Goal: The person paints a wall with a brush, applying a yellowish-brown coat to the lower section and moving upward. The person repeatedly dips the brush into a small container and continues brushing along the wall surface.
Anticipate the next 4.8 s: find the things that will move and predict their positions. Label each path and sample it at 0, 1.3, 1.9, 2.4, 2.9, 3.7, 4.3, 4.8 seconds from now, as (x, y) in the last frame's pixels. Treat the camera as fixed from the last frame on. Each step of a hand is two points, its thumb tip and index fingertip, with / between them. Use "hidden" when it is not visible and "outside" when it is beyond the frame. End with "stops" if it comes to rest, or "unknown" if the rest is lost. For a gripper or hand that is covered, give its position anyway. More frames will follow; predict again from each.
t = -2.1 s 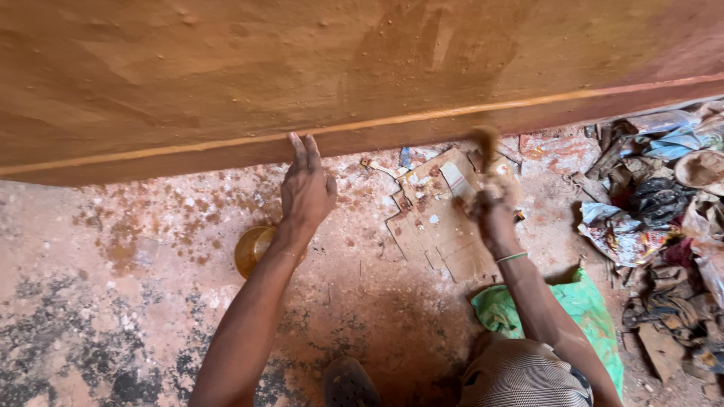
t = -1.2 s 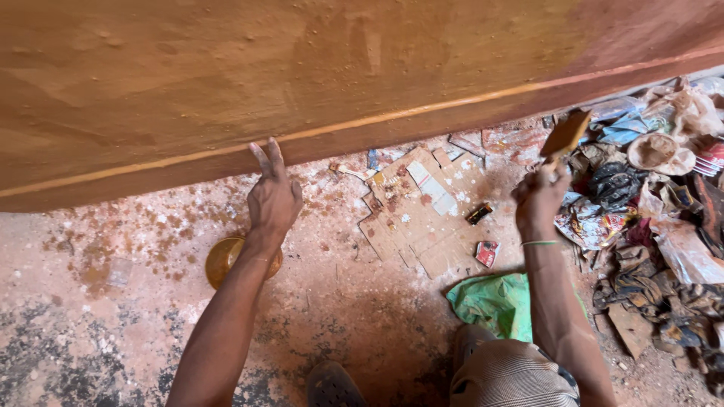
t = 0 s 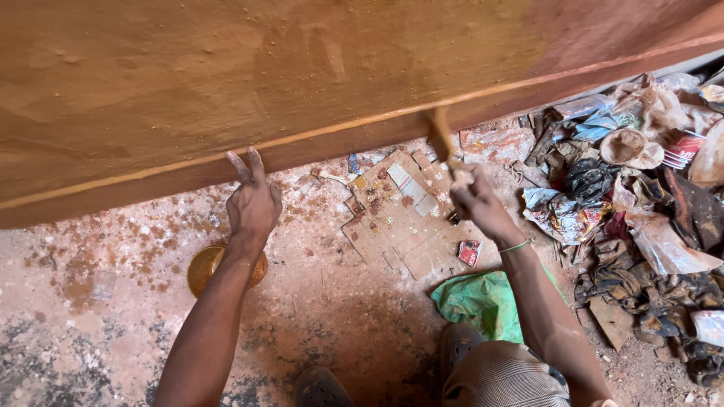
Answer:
wide paintbrush coated in ochre paint: (445, 145) (492, 134) (512, 148) (373, 156) (411, 150) (402, 151) (350, 163) (333, 171)
left hand: (268, 181)/(246, 147) (260, 183)/(248, 148) (257, 183)/(246, 149) (256, 185)/(244, 148) (256, 182)/(245, 149) (270, 197)/(244, 158) (242, 196)/(200, 162) (237, 201)/(200, 157)
right hand: (456, 185)/(456, 169) (480, 168)/(491, 156) (485, 173)/(499, 164) (387, 204)/(385, 183) (404, 189)/(406, 178) (395, 190)/(405, 173) (344, 209)/(349, 186) (346, 215)/(343, 189)

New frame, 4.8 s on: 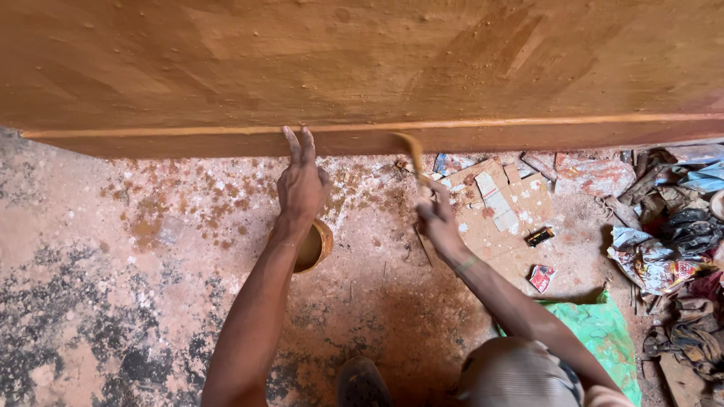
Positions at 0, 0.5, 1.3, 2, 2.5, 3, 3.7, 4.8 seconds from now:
wide paintbrush coated in ochre paint: (417, 163) (431, 175) (470, 164) (516, 155) (572, 163) (447, 176) (440, 184) (507, 166)
left hand: (321, 174)/(299, 123) (323, 167)/(292, 124) (320, 161)/(290, 127) (318, 161)/(291, 126) (316, 160)/(293, 126) (314, 160)/(291, 126) (374, 171)/(370, 131) (378, 165)/(369, 129)
right hand: (420, 209)/(423, 183) (440, 212)/(438, 198) (469, 213)/(472, 196) (499, 199)/(508, 182) (549, 197)/(565, 184) (467, 215)/(466, 192) (449, 224)/(445, 200) (498, 207)/(506, 187)

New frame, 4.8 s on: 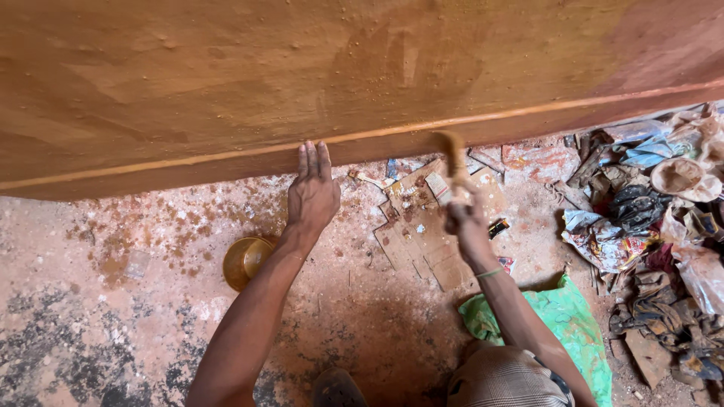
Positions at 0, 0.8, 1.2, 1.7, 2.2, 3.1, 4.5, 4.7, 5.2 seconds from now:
wide paintbrush coated in ochre paint: (455, 164) (422, 160) (510, 158) (400, 160) (389, 177) (432, 170) (506, 132) (521, 114) (457, 177)
right hand: (451, 205)/(457, 184) (430, 203)/(429, 182) (495, 199)/(505, 187) (412, 221)/(415, 188) (395, 218)/(398, 191) (434, 215)/(443, 188) (502, 197)/(519, 164) (511, 186)/(532, 153) (461, 213)/(469, 190)

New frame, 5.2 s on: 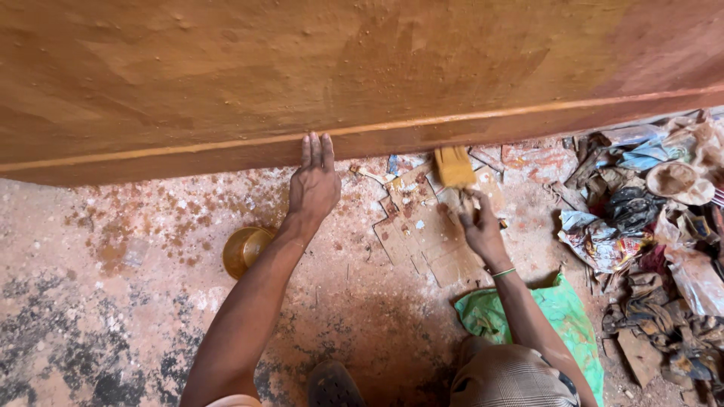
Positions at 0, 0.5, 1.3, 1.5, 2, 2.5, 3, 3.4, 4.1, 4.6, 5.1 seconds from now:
wide paintbrush coated in ochre paint: (457, 174) (461, 122) (438, 139) (432, 128) (420, 174) (429, 129) (400, 171) (378, 85) (374, 142) (392, 161) (403, 180)
left hand: (328, 166)/(321, 131) (334, 166)/(322, 133) (329, 170)/(322, 135) (332, 171)/(322, 137) (330, 168)/(323, 134) (332, 167)/(322, 134) (332, 169)/(326, 135) (334, 166)/(330, 134) (334, 164)/(333, 134) (350, 166)/(344, 135) (432, 202)/(438, 205)
right hand: (460, 210)/(469, 188) (462, 190)/(473, 158) (449, 209)/(456, 172) (440, 199)/(449, 160) (424, 215)/(430, 188) (427, 194)/(441, 158) (405, 212)/(410, 182) (387, 193)/(384, 147) (387, 199)/(381, 169) (394, 215)/(391, 185) (443, 240)/(438, 201)

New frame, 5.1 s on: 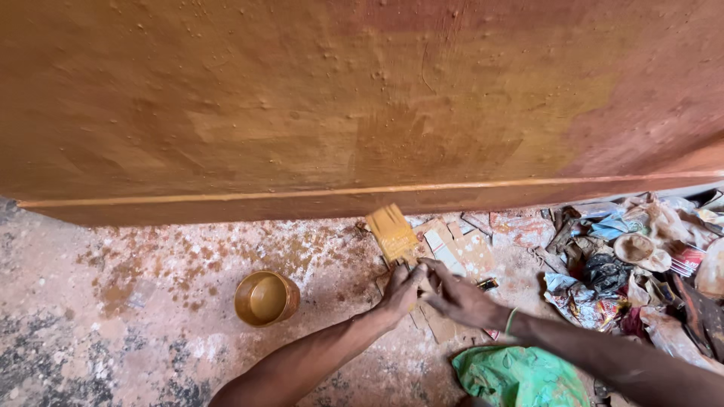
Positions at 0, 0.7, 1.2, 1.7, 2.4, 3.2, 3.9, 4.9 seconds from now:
wide paintbrush coated in ochre paint: (396, 241) (393, 219) (362, 214) (324, 220) (258, 235) (319, 218) (403, 202) (436, 189)
left hand: (421, 262)/(427, 265) (408, 256)/(399, 244) (374, 240)/(369, 231) (346, 255)/(337, 248) (290, 250)/(268, 243) (336, 250)/(325, 234) (399, 247)/(394, 219) (417, 237)/(408, 202)
right hand: (431, 297)/(426, 261) (482, 232)/(496, 191) (477, 230)/(495, 193) (469, 226)/(495, 185) (467, 225)/(492, 186) (463, 225)/(485, 184) stops

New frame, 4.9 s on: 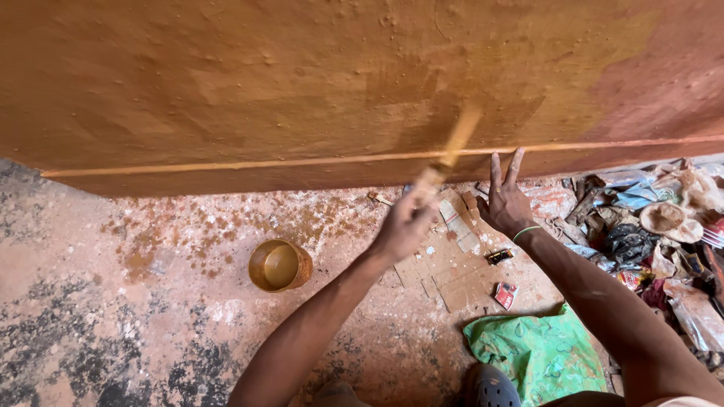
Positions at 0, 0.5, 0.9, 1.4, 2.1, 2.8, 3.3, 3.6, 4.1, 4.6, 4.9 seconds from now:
wide paintbrush coated in ochre paint: (452, 147) (262, 154) (509, 137) (260, 137) (507, 114) (442, 102) (621, 87) (607, 98) (513, 124) (475, 149) (463, 155)
left hand: (432, 197)/(423, 162) (298, 176)/(267, 160) (468, 180)/(461, 152) (307, 171)/(270, 156) (487, 169)/(481, 139) (363, 35)/outside (376, 97)/(338, 26) (383, 101)/(345, 23) (371, 99)/(340, 19) (376, 98)/(336, 26) (372, 96)/(334, 27)
right hand: (481, 196)/(500, 151) (472, 197)/(497, 152) (484, 195)/(500, 153) (478, 200)/(492, 155) (518, 156)/(469, 162) (438, 136)/(425, 159) (605, 121)/(590, 136) (569, 127)/(549, 156) (504, 155)/(492, 164) (461, 190)/(457, 201) (460, 186)/(457, 186)

